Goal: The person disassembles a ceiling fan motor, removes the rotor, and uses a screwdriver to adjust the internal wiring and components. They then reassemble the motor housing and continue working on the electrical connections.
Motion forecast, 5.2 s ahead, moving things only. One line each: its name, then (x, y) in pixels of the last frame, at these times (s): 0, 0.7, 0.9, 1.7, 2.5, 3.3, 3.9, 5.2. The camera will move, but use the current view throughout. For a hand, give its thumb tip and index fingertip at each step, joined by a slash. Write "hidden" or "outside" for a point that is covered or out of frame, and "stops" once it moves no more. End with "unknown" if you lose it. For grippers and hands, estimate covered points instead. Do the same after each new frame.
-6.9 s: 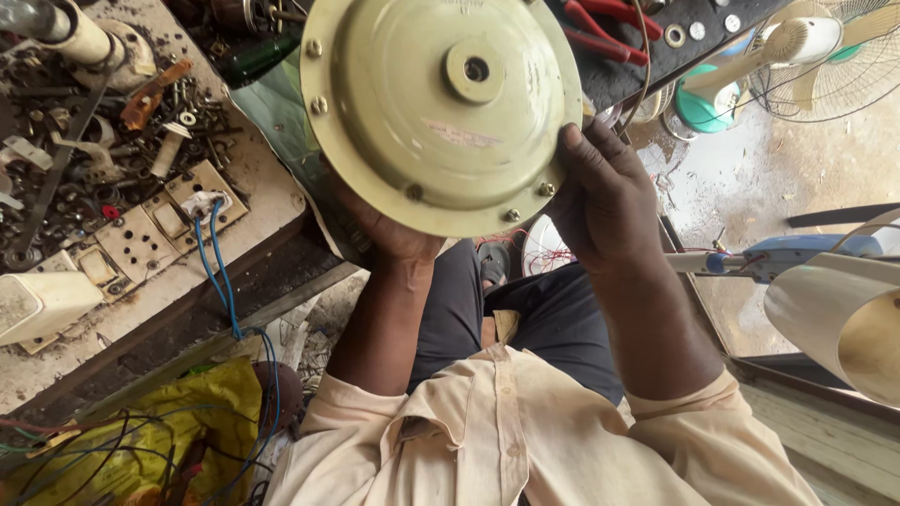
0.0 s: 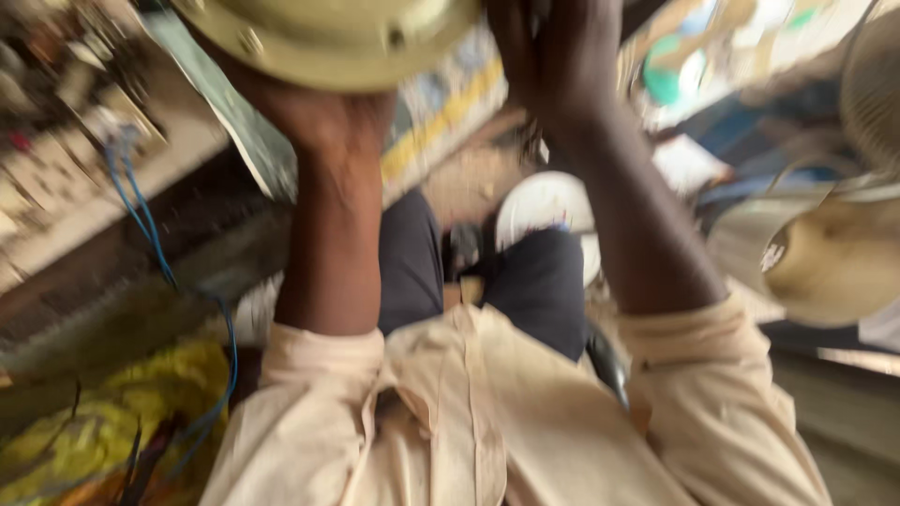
cream ceiling fan motor: (330, 25) (355, 23) (360, 17) outside (374, 17) (368, 21) (373, 23) (474, 62)
left hand: (225, 40)/outside (252, 41)/outside (246, 39)/outside (242, 19)/outside (253, 32)/outside (254, 46)/outside (250, 39)/outside (388, 34)/(439, 1)
right hand: (512, 11)/outside (677, 161)/(744, 131) (660, 189)/(716, 151) (463, 90)/outside (459, 122)/(510, 31) (467, 90)/(499, 6) (480, 166)/(514, 88) (546, 108)/(561, 73)

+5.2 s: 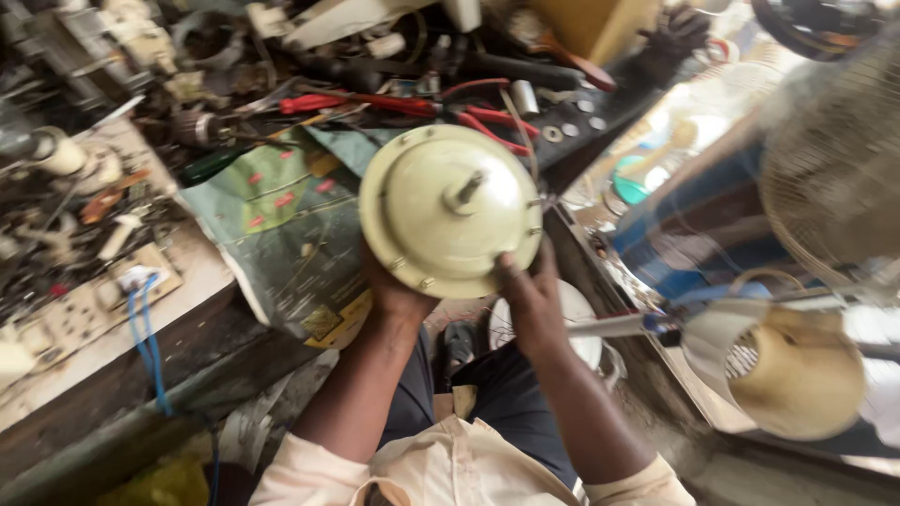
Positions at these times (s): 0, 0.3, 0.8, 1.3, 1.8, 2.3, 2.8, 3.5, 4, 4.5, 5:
cream ceiling fan motor: (450, 211) (468, 128) (417, 45) (405, 62) (407, 85) stops
maroon ceiling fan motor: (823, 22) (823, 22) (823, 22) (823, 22) outside (778, 58) (443, 261) (381, 284) (393, 266) (350, 263) (328, 252)
left hand: (373, 212)/(412, 181) (382, 127)/(409, 105) (348, 23)/(367, 27) (348, 48)/(328, 40) (345, 69)/(305, 59) (430, 193)/(430, 151) (360, 264)/(374, 233) (369, 273)/(402, 248) (309, 261)/(334, 236) (288, 236)/(289, 210) (289, 219)/(279, 195)
right hand: (509, 255)/(521, 220) (526, 170)/(532, 148) (465, 74)/(475, 73) (671, 128)/(656, 121) (820, 34)/(785, 19) (716, 153)/(703, 119) (472, 330)/(464, 282) (398, 395)/(429, 294) (407, 366)/(417, 301) (388, 319)/(381, 306) (354, 319)/(354, 303)

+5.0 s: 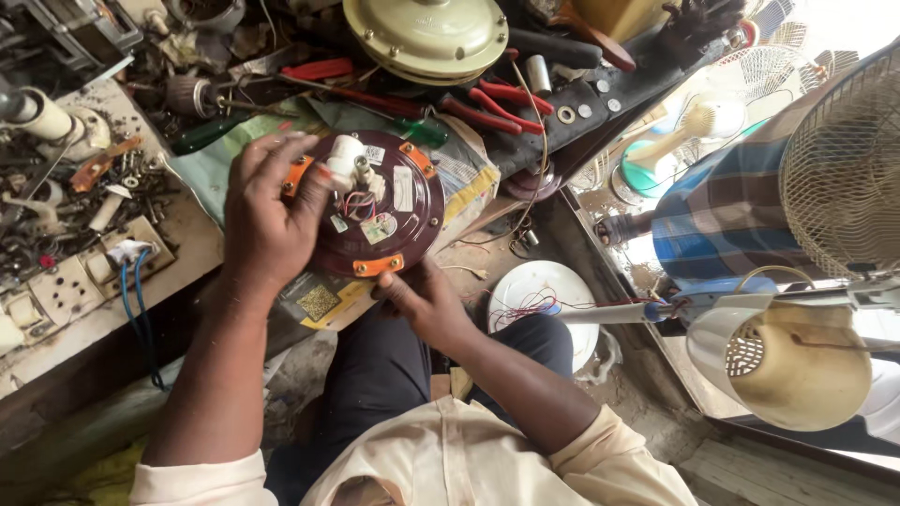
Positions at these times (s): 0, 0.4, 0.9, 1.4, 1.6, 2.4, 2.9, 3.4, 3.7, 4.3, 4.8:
maroon ceiling fan motor: (368, 205) (374, 207) (373, 204) (383, 203) (390, 207) (391, 204) (393, 201) (394, 205) (394, 205) (388, 205) (387, 208)
green-handled screwdriver: (413, 128) (413, 128) (427, 131) (503, 307) (506, 324) (450, 244) (449, 239) (443, 254) (452, 241) stops
left hand: (329, 169)/(318, 144) (339, 203)/(350, 165) (375, 233)/(348, 165) (383, 226)/(354, 162) (388, 225)/(356, 163) (394, 212)/(362, 204) (395, 209)/(364, 204) (393, 208)/(365, 205) (391, 208)/(364, 207) (385, 205)/(363, 208) (370, 190)/(361, 191)
right hand: (385, 275)/(383, 260) (459, 251)/(457, 247) (445, 137)/(433, 113) (506, 312)/(503, 301) (513, 339)/(515, 323) (457, 254)/(461, 245) (454, 250)/(459, 238) (446, 270)/(450, 245) (451, 252)/(456, 231) (442, 249)/(453, 236) (459, 251)/(488, 231)

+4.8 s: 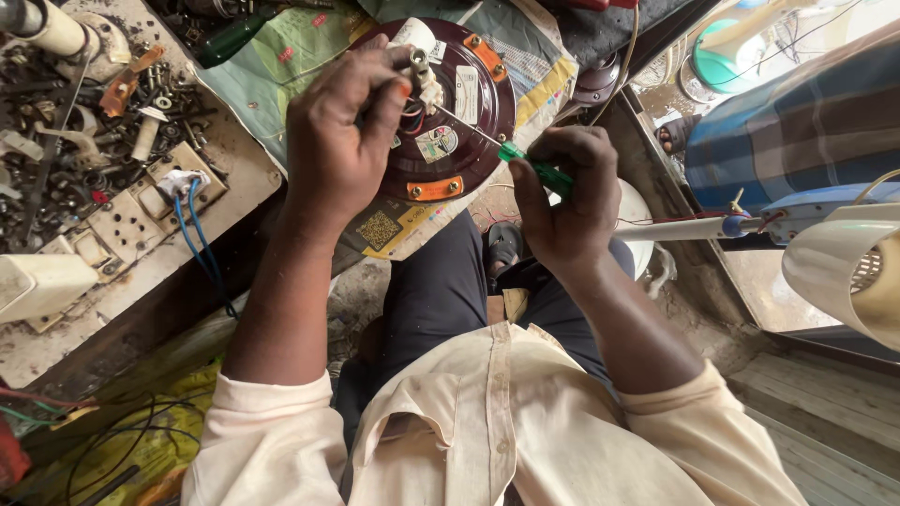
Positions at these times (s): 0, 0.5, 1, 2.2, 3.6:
left hand: (408, 87)/(396, 88) (416, 112)/(406, 91) (414, 118)/(405, 98) (415, 116)/(410, 99) (424, 111)/(412, 102)
right hand: (519, 162)/(558, 134) (534, 160)/(555, 137) (533, 148)/(533, 137) (517, 153)/(509, 131) (517, 160)/(519, 141)

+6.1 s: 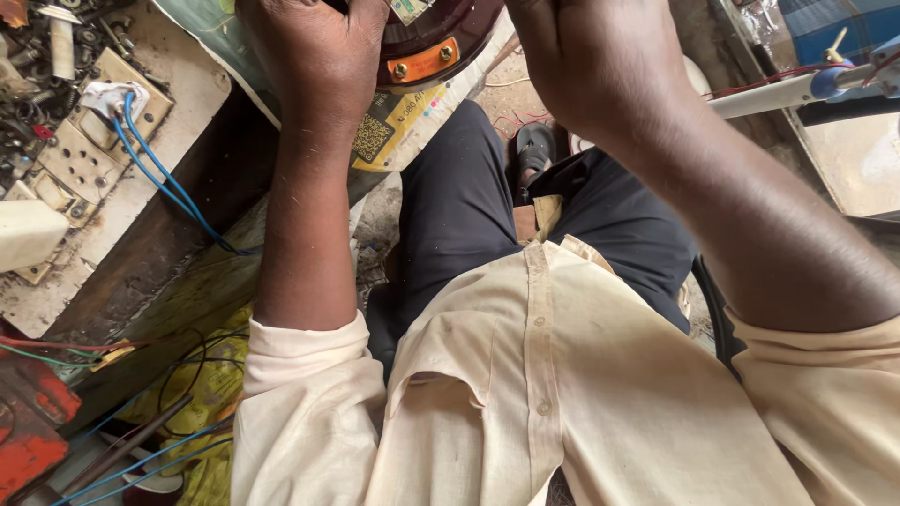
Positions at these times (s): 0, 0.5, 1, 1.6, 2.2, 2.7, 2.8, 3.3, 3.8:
maroon ceiling fan motor: hidden hidden hidden (416, 9) outside outside outside outside outside
green-handled screwdriver: hidden hidden (581, 8) outside (634, 114) (616, 128) stops

